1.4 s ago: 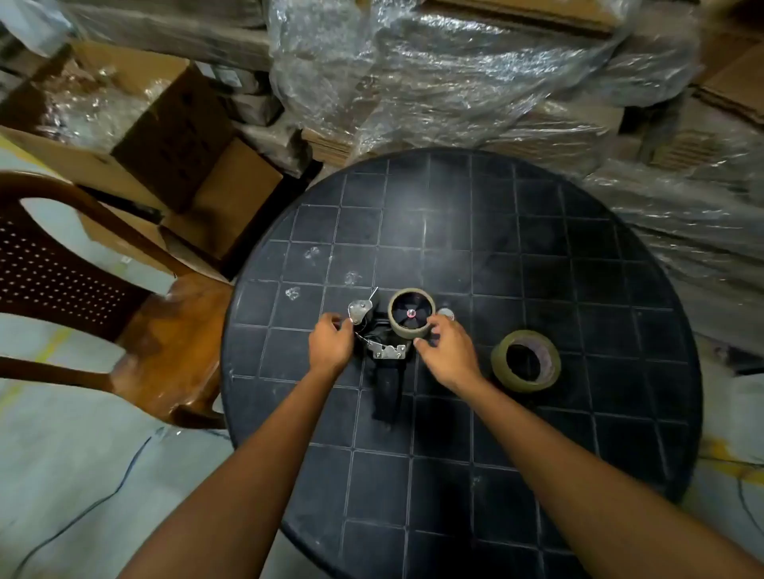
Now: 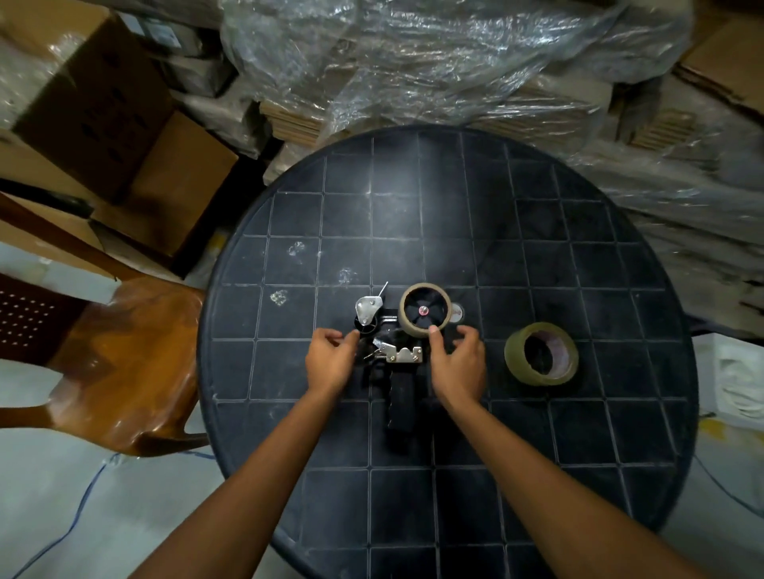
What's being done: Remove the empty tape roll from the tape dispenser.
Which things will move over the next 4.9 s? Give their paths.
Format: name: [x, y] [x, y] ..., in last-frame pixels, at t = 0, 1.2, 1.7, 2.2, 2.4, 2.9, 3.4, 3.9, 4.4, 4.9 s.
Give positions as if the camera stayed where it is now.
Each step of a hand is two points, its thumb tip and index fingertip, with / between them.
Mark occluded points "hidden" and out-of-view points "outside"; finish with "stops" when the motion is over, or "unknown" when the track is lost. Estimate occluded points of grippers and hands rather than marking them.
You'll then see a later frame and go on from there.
empty cardboard tape roll: [425, 309] [410, 315] [416, 321] [417, 322] [415, 325] [414, 340] [417, 345] [436, 323] [612, 299] [626, 324]
black handheld tape dispenser: [400, 353] [400, 353] [400, 353] [400, 353] [400, 353] [400, 353] [394, 386] [395, 395] stops
left hand: [358, 331]/[346, 340] [399, 313]/[392, 306] [398, 308]/[393, 298] [391, 304]/[392, 297] [392, 310]/[393, 299] [404, 294]/[408, 325] [391, 340]/[415, 326] [412, 305]/[425, 306] [572, 259]/[577, 277] [541, 333]/[536, 329]
right hand: [433, 328]/[455, 329] [422, 322]/[417, 324] [426, 324]/[430, 313] [425, 322]/[437, 310] [431, 327]/[439, 312] [435, 345]/[428, 332] [436, 335]/[440, 321] [446, 329]/[441, 328] [635, 313]/[627, 315] [627, 332]/[625, 338]

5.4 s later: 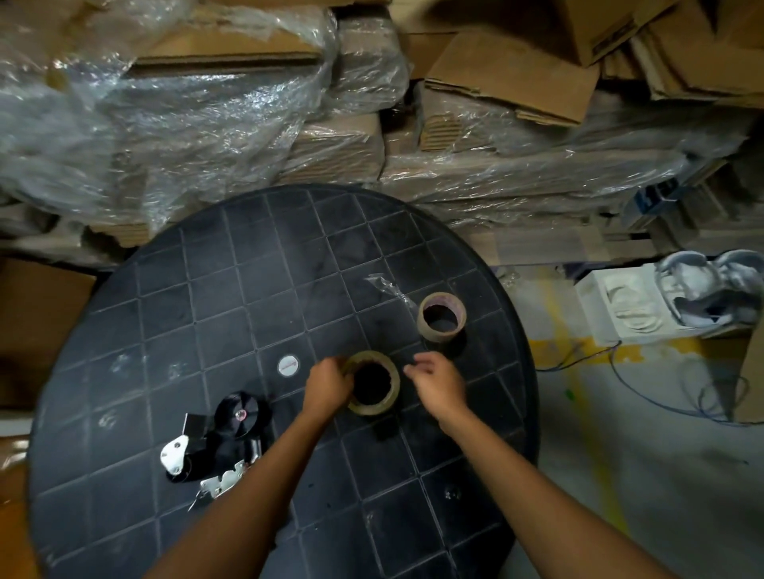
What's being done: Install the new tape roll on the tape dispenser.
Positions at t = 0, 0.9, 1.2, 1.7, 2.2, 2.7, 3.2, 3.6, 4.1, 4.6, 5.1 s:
full yellowish tape roll: [371, 383] [224, 431] [194, 459] [197, 461] [194, 479] [200, 462] [193, 475] [170, 454] [219, 433] [221, 416] [207, 423]
left hand: [350, 374]/[353, 374] [184, 461]/[190, 439] [154, 467]/[156, 467] [142, 495]/[149, 490] [174, 527]/[160, 524] [192, 519]/[187, 505] [193, 517]/[195, 494] [164, 507]/[153, 497] [140, 531]/[140, 501] [136, 514]/[142, 497] [182, 443]/[179, 438]
right hand: [405, 367]/[412, 357] [227, 425]/[237, 391] [181, 505]/[213, 410] [187, 497]/[207, 415] [205, 525]/[198, 455] [215, 461]/[191, 435] [171, 495]/[183, 466] [181, 465]/[184, 438] [217, 408]/[210, 409] [227, 389]/[230, 400] [218, 395]/[227, 393]

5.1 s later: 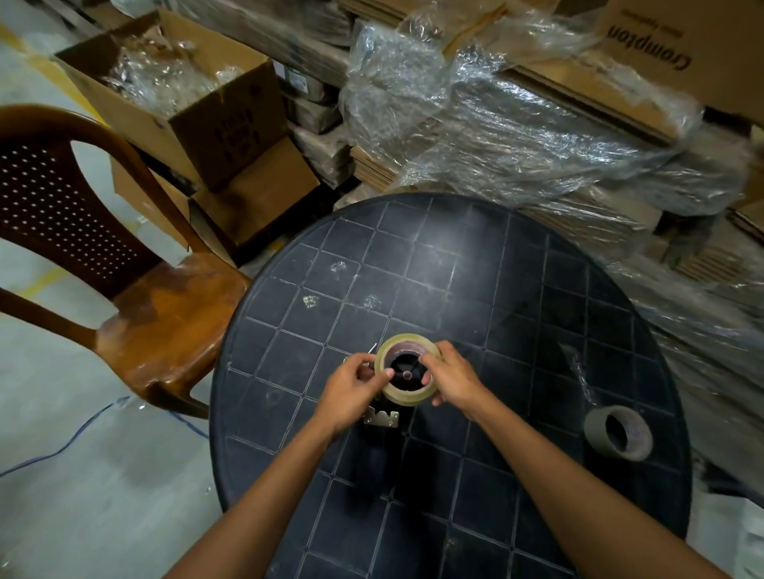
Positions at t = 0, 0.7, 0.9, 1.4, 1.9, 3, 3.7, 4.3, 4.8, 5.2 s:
full yellowish tape roll: [408, 369] [418, 372] [420, 383] [425, 382] [412, 380] [410, 371] [415, 371] [410, 367] [408, 371] [404, 371]
black handheld tape dispenser: [381, 414] [381, 414] [381, 414] [381, 414] [381, 414] [381, 414] [381, 414] [381, 414] [363, 413] [371, 415]
left hand: [396, 372]/[385, 363] [373, 391]/[378, 389] [336, 399]/[343, 398] [317, 414]/[320, 412] [314, 422]/[319, 419] [393, 354]/[395, 357] [399, 354]/[399, 353] [399, 334]/[400, 317] [360, 423]/[328, 357] [340, 433]/[361, 403]
right hand: [423, 353]/[423, 355] [434, 351]/[432, 367] [426, 354]/[429, 372] [418, 361]/[424, 367] [402, 361]/[403, 354] [406, 337]/[405, 354] [427, 339]/[418, 352] [420, 343]/[425, 335] [360, 428]/[373, 361] [362, 438]/[375, 362]

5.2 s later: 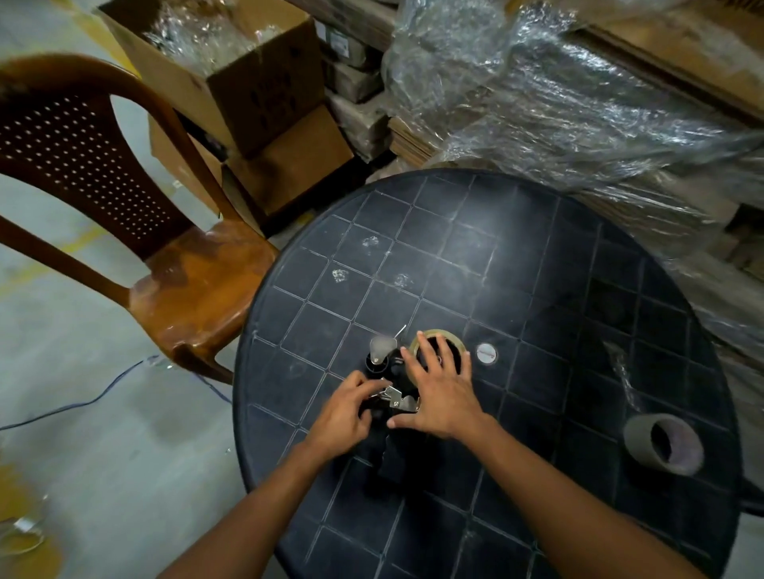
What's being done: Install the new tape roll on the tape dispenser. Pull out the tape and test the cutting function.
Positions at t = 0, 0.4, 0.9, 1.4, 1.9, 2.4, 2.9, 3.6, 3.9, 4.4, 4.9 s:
full yellowish tape roll: [437, 356] [429, 362] [429, 362] [429, 362] [429, 362] [435, 293] [389, 271] [396, 276] [389, 289] [376, 319] [366, 313]
black handheld tape dispenser: [394, 398] [379, 395] [378, 394] [384, 395] [395, 403] [412, 350] [387, 329] [387, 328] [385, 340] [390, 357] [386, 351]
left hand: [363, 413]/[386, 385] [359, 401]/[357, 403] [340, 379]/[343, 374] [344, 388]/[352, 366] [359, 375]/[377, 357] [356, 344]/[367, 361] [342, 320]/[354, 317] [356, 316]/[364, 342] [338, 312]/[335, 321] [338, 299]/[319, 296] [341, 351]/[343, 332]
right hand: [386, 420]/[404, 344] [364, 404]/[375, 323] [360, 404]/[368, 338] [364, 372]/[390, 330] [375, 428]/[382, 441] [408, 388]/[411, 391] [381, 347]/[397, 356] [379, 339]/[396, 348] [379, 352]/[402, 361] [401, 370]/[413, 372] [400, 366]/[410, 366]

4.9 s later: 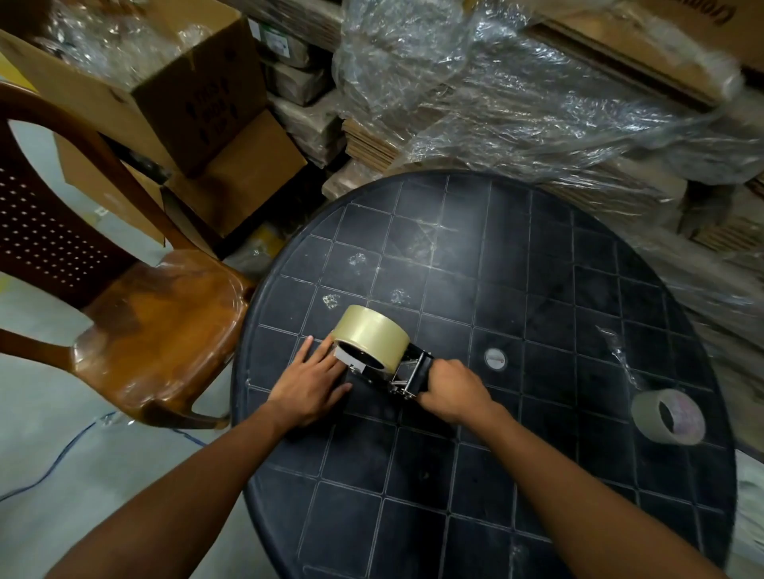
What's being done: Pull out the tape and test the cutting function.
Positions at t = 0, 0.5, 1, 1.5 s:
full yellowish tape roll: [371, 339] [423, 360] [418, 358] [411, 351]
black handheld tape dispenser: [396, 375] [452, 397] [450, 397] [439, 391]
left hand: [350, 384]/[346, 363] [390, 409]/[382, 366] [395, 406]/[384, 359] [389, 403]/[383, 358]
right hand: [420, 392]/[428, 389] [483, 417]/[489, 413] [479, 410]/[482, 397] [470, 401]/[475, 400]

